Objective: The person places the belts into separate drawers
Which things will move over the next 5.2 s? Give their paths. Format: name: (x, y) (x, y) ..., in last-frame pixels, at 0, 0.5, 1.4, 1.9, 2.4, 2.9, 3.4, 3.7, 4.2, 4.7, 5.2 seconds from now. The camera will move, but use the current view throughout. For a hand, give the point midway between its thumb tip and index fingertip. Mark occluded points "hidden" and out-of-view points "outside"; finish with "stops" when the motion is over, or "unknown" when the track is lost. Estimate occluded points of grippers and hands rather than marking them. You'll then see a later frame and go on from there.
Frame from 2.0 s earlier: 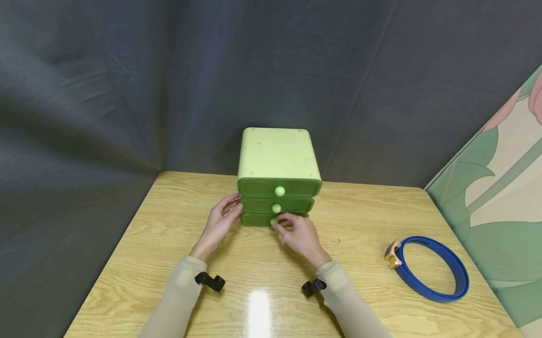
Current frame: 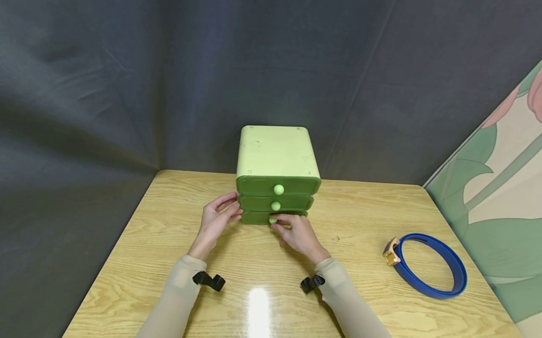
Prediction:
green bottom drawer with round knob: (267, 218) (267, 218) (267, 223) (268, 224) (271, 225) (272, 228) (273, 228) (273, 230) (272, 231) stops
right hand: (276, 222) (277, 223) (276, 230) (276, 233) (276, 237) (276, 240) (277, 243) (277, 246) (277, 248) (277, 251) (277, 254)

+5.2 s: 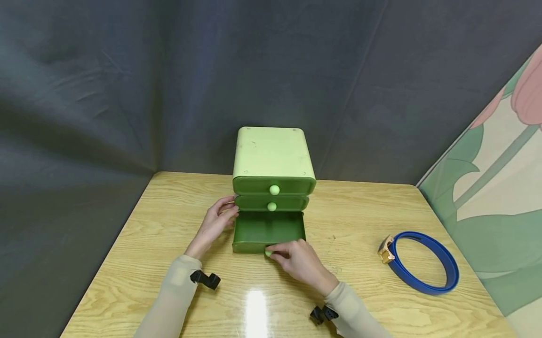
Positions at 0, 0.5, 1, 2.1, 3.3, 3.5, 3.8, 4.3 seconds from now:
right hand: (273, 254) (274, 255) (274, 258) (308, 243) (385, 228) (392, 231) (397, 235) (396, 239)

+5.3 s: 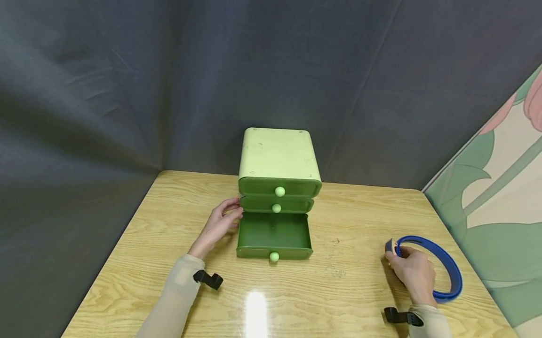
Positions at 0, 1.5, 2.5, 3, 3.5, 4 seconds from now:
coiled blue belt with gold buckle: (426, 268) (402, 240) (387, 236) (378, 239) (367, 239) (352, 243)
right hand: (399, 249) (389, 242) (377, 247) (369, 252) (360, 254) (350, 258)

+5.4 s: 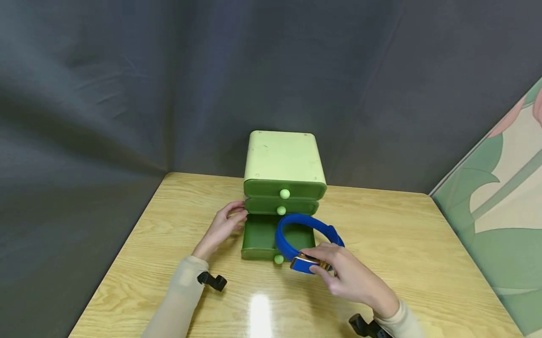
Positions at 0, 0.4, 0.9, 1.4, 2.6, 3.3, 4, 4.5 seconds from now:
coiled blue belt with gold buckle: (309, 242) (295, 242) (284, 237) (281, 233) stops
right hand: (311, 260) (302, 256) (294, 246) (291, 240) (288, 239) (286, 237) stops

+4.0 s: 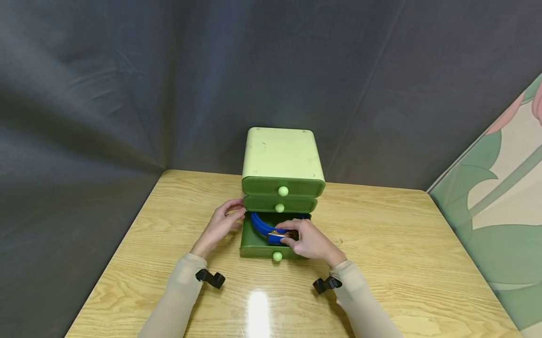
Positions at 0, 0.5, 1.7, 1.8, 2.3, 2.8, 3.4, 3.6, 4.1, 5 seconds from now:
right hand: (284, 235) (282, 235) (281, 241) (281, 241) (282, 239) (286, 240) (285, 259) (285, 260) (281, 261) (280, 259)

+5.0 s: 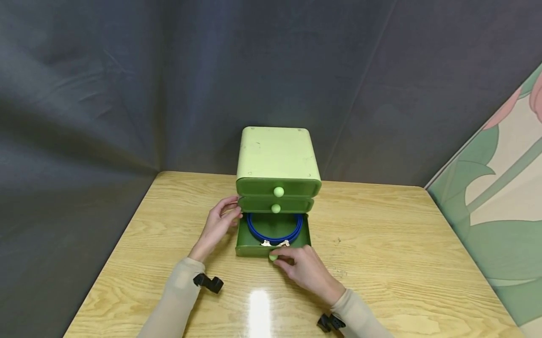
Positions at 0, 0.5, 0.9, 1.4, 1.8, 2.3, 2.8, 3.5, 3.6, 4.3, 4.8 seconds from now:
green bottom drawer with round knob: (268, 249) (269, 248) (268, 245) (269, 243) (268, 240) (269, 235) (269, 233) (269, 227) (269, 227) (268, 223) (268, 221)
right hand: (277, 261) (279, 258) (279, 255) (279, 253) (279, 249) (279, 244) (279, 240) (279, 235) (279, 234) (279, 229) (279, 228)

